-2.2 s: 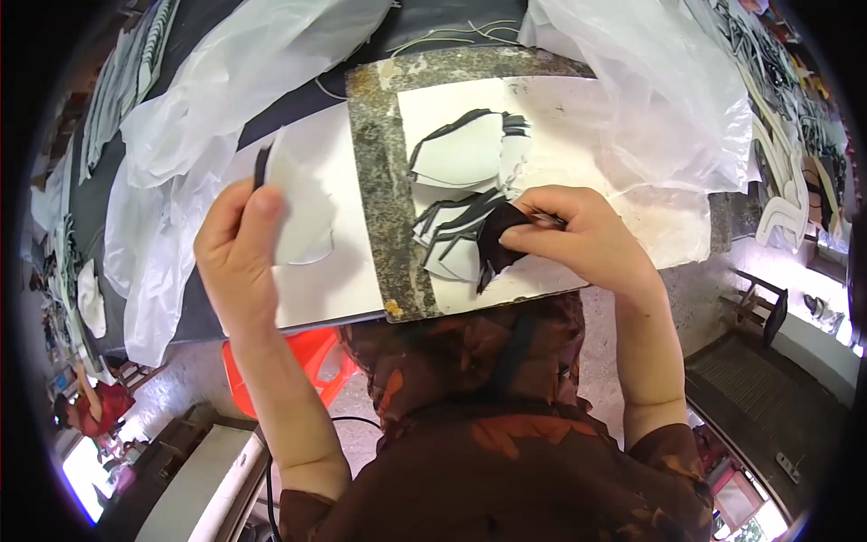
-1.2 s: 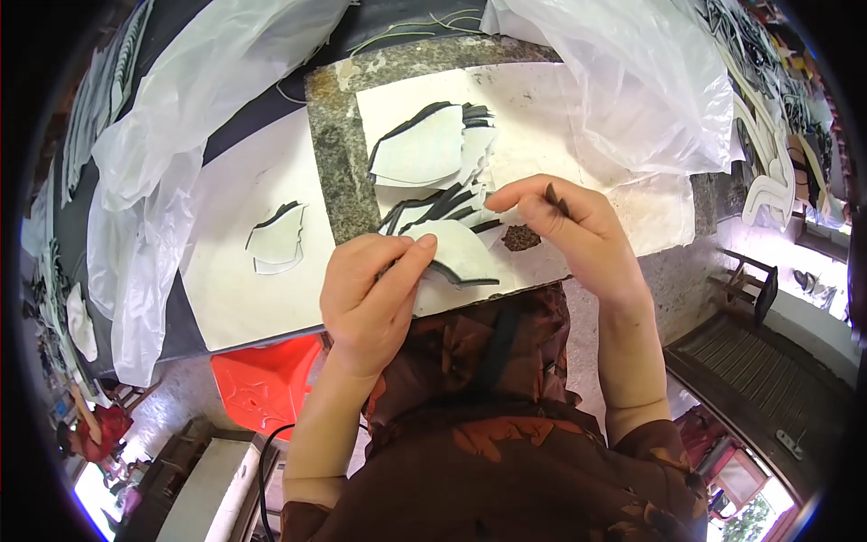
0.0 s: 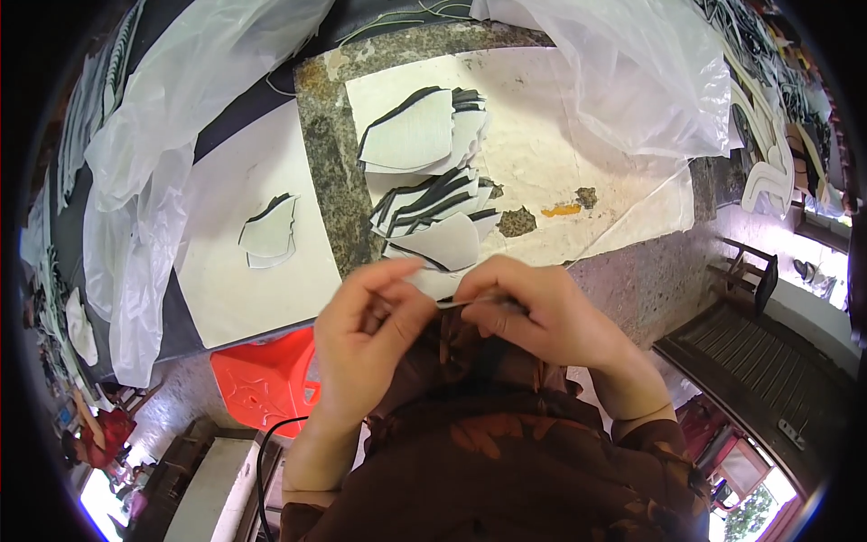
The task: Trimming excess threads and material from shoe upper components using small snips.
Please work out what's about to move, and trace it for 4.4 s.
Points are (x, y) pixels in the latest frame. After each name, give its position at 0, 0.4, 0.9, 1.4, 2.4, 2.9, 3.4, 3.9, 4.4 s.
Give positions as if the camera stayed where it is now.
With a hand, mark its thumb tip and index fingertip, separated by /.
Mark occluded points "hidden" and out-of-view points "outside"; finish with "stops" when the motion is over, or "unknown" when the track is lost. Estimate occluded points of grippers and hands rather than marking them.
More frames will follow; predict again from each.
small dark thread snips: (499, 301) (531, 278) (550, 271) (500, 272) (479, 234) (481, 234) (481, 241) (489, 235) (504, 222)
grey shoe upper piece with black edge: (438, 285) (445, 286) (467, 273) (433, 278) (434, 262) (435, 258) (438, 259) (445, 259) (457, 255)
long thin white tape strip: (616, 222) (642, 204) (631, 209) (620, 210) (611, 207) (614, 207) stops
left hand: (425, 304)/(416, 271) (406, 265)/(396, 255) (438, 309)/(431, 276) (426, 257)/(401, 228) (418, 267)/(418, 257) (418, 262)/(416, 253) (414, 261)/(424, 240) (412, 266)/(430, 243) (418, 268)/(447, 244)
right hand: (472, 319)/(468, 300) (490, 273)/(491, 263) (494, 289)/(492, 280) (464, 279)/(464, 273) (456, 244)/(466, 241) (456, 242)/(466, 239) (460, 246)/(468, 240) (468, 242)/(476, 237) (487, 231)/(493, 222)

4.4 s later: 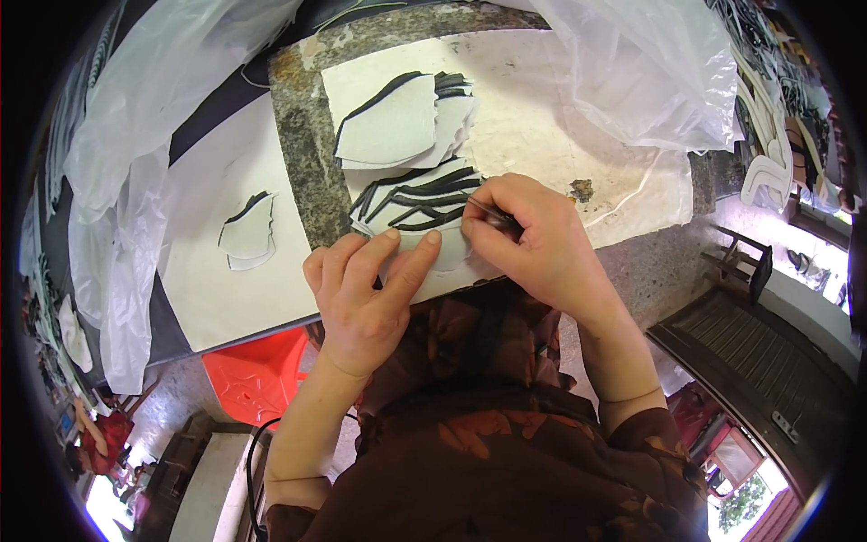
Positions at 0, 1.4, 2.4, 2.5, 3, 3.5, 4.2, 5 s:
small dark thread snips: (494, 215) (517, 192) (508, 219) (507, 219) (514, 228) (510, 212) (508, 237) (496, 235)
grey shoe upper piece with black edge: (444, 251) (450, 241) (443, 245) (442, 245) (443, 262) (430, 266) (416, 293) (442, 295)
long thin white tape strip: (619, 202) (634, 192) (629, 199) (628, 199) (630, 190) (630, 186) (636, 176) (636, 175)
left hand: (403, 264)/(433, 240) (401, 261)/(433, 222) (424, 262)/(413, 216) (424, 260)/(413, 216) (433, 272)/(410, 252) (405, 284)/(391, 271) (441, 267)/(428, 265) (457, 252)/(454, 228)
right hand: (476, 226)/(482, 216) (484, 207)/(489, 202) (482, 243)/(487, 215) (483, 242)/(488, 215) (484, 241)/(485, 219) (463, 249)/(472, 234) (486, 244)/(458, 234) (505, 255)/(492, 228)

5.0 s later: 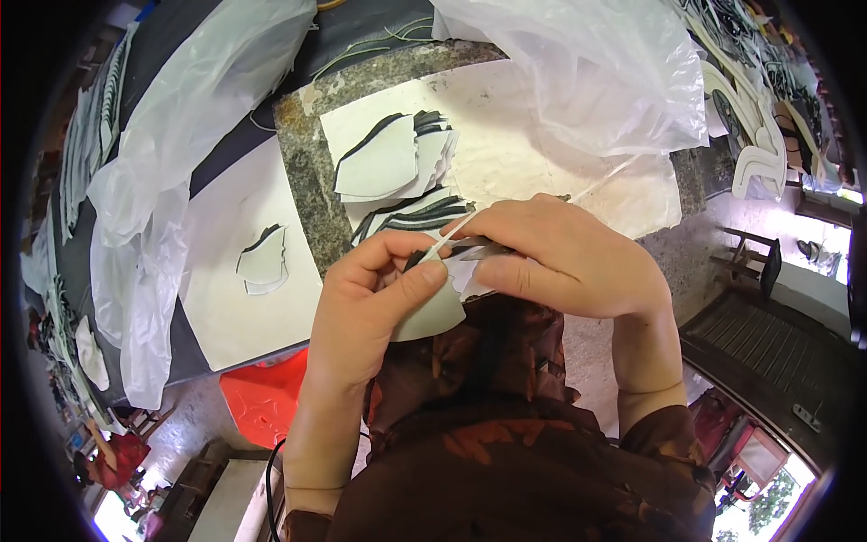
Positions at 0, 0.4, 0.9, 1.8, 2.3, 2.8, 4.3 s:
small dark thread snips: (474, 251) (467, 241) (459, 245) (529, 235) (479, 358) (507, 301) (453, 233)
grey shoe upper piece with black edge: (432, 308) (444, 305) (447, 305) (247, 266) (235, 267) stops
grey shoe upper piece with black edge: hidden hidden hidden (430, 278) (435, 275) (435, 275) (415, 260)
long thin white tape strip: (599, 182) (601, 175) (599, 174) (590, 180) (558, 247) (596, 224) (575, 208)
left hand: (441, 268)/(439, 248) (454, 265)/(451, 236) (454, 264)/(453, 241) (268, 264)/(250, 231) (450, 327)/(457, 294) (432, 329)/(418, 311) (412, 281)/(408, 251)
right hand: (480, 267)/(473, 245) (480, 247)/(463, 235) (469, 246)/(471, 265) (499, 258)/(483, 253) (487, 355)/(466, 346) (469, 314)/(467, 303) (426, 238)/(437, 227)

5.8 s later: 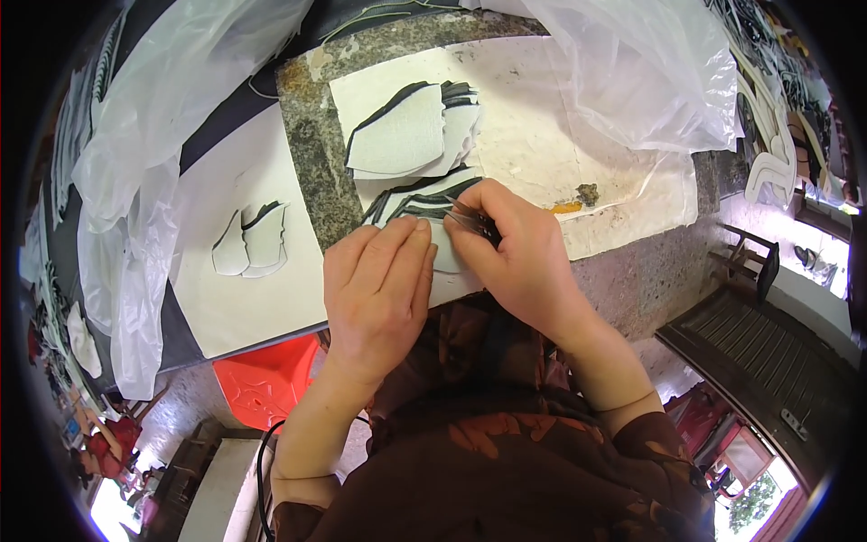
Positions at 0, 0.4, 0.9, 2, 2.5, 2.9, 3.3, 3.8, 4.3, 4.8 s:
small dark thread snips: (473, 221) (472, 219) (494, 219) (513, 202) (519, 216) (514, 238) (518, 219) (518, 209) (559, 211) (519, 217)
grey shoe upper piece with black edge: (443, 248) (444, 248) (451, 248) (465, 243) (464, 245) (460, 243) (460, 244) (467, 243) (453, 240) (444, 246)
long thin white tape strip: (618, 203) (617, 204) (624, 200) (634, 198) (634, 196) (639, 189) (638, 189) (631, 172) (644, 185) (628, 188)
left hand: (424, 250)/(424, 225) (421, 248)/(424, 228) (418, 255)/(430, 229) (417, 265)/(448, 230) (410, 263)/(434, 229) (421, 251)/(428, 227) (411, 261)/(431, 226) (414, 269)/(449, 229) (422, 250)/(402, 219) (425, 255)/(419, 245)
right hand: (457, 230)/(466, 215) (460, 228)/(469, 216) (473, 228)/(484, 219) (502, 211)/(505, 201) (504, 223)/(507, 209) (496, 248)/(502, 222) (507, 229)/(510, 211) (511, 219)/(513, 202) (500, 232)/(502, 231) (475, 219)/(484, 225)

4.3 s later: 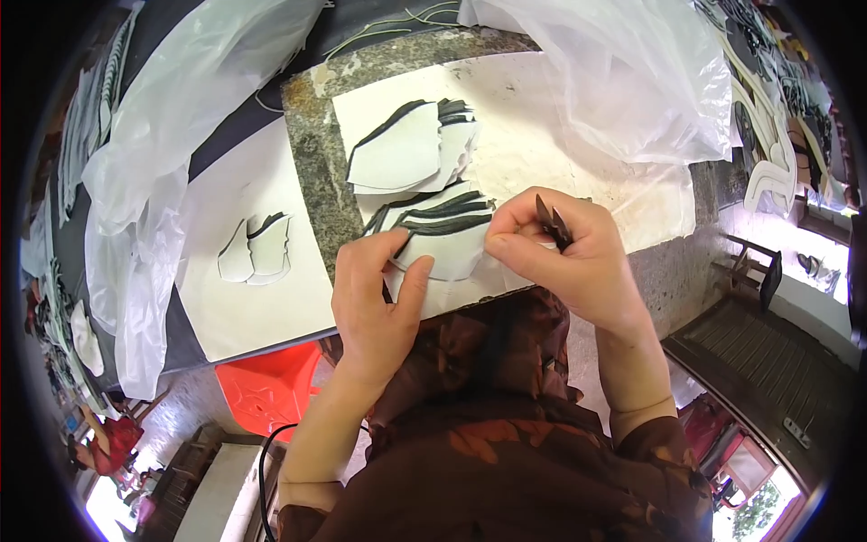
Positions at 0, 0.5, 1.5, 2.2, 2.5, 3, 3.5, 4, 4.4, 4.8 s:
small dark thread snips: (551, 224) (515, 229) (510, 228) (505, 222) (512, 218) (522, 204) (510, 204) (526, 207) (538, 224) (534, 230)
grey shoe upper piece with black edge: (448, 252) (445, 258) (449, 257) (454, 258) (459, 258) (461, 255) (460, 254) (455, 249) (452, 255) (469, 281)
long thin white tape strip: (637, 196) (622, 200) (621, 195) (622, 196) (621, 191) (634, 200) (638, 226) (647, 219) (643, 187) (645, 196)
left hand: (422, 261)/(402, 231) (424, 266)/(418, 256) (422, 264)/(421, 242) (413, 274)/(432, 240) (409, 278)/(443, 240) (409, 278)/(453, 238) (409, 278)/(460, 235) (410, 271)/(436, 228) (438, 263)/(433, 226) (467, 269)/(458, 256)
right hand: (494, 245)/(496, 244) (472, 232)/(481, 237) (474, 232)/(483, 230) (473, 230)/(484, 232) (486, 228)/(495, 226) (498, 213)/(509, 204) (489, 216)/(502, 211) (498, 222)/(501, 222) (503, 234)/(511, 223) (495, 257)/(502, 246)

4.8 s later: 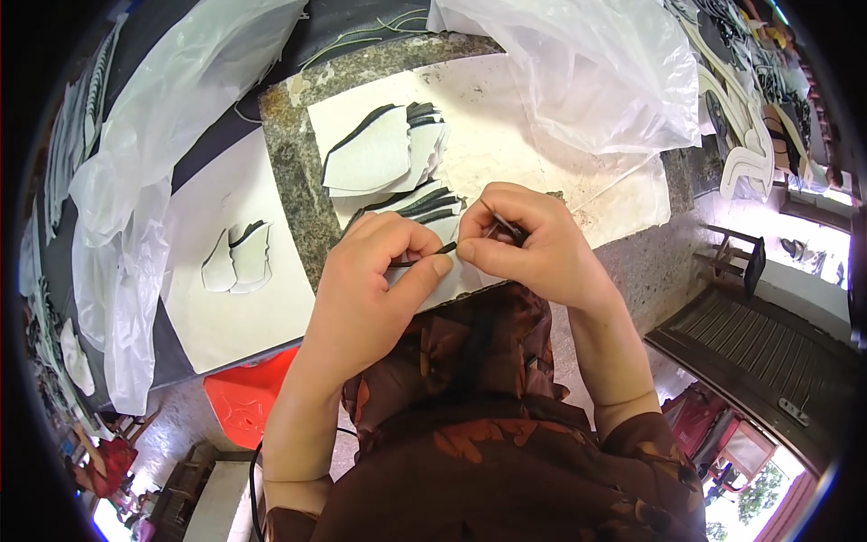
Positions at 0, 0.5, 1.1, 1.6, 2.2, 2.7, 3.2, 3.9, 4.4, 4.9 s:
small dark thread snips: (504, 225) (515, 212) (505, 218) (465, 242) (465, 228) (463, 221) (461, 216) (470, 221) (468, 223) (455, 223)
grey shoe upper piece with black edge: (443, 278) (432, 292) (431, 293) (396, 305) (422, 297) (438, 294) stops
long thin white tape strip: (612, 184) (615, 193) (611, 191) (594, 162) (598, 175) (598, 174) (590, 173) stops
left hand: (440, 266)/(431, 254) (377, 276)/(413, 229) (421, 285)/(424, 248) (401, 267)/(417, 242) (419, 249)/(430, 219) (434, 252)/(443, 216) (442, 248)/(451, 215) (445, 229)/(444, 217) (445, 227)/(447, 224) (447, 233)/(449, 229)
right hand: (467, 253)/(474, 242) (475, 244)/(482, 247) (469, 248)/(473, 249) (484, 251)/(454, 227) (480, 237)/(459, 225) (472, 228)/(472, 234) (468, 225)/(469, 245) (466, 241)/(459, 237) (464, 239)/(456, 242) (462, 239)/(457, 251)

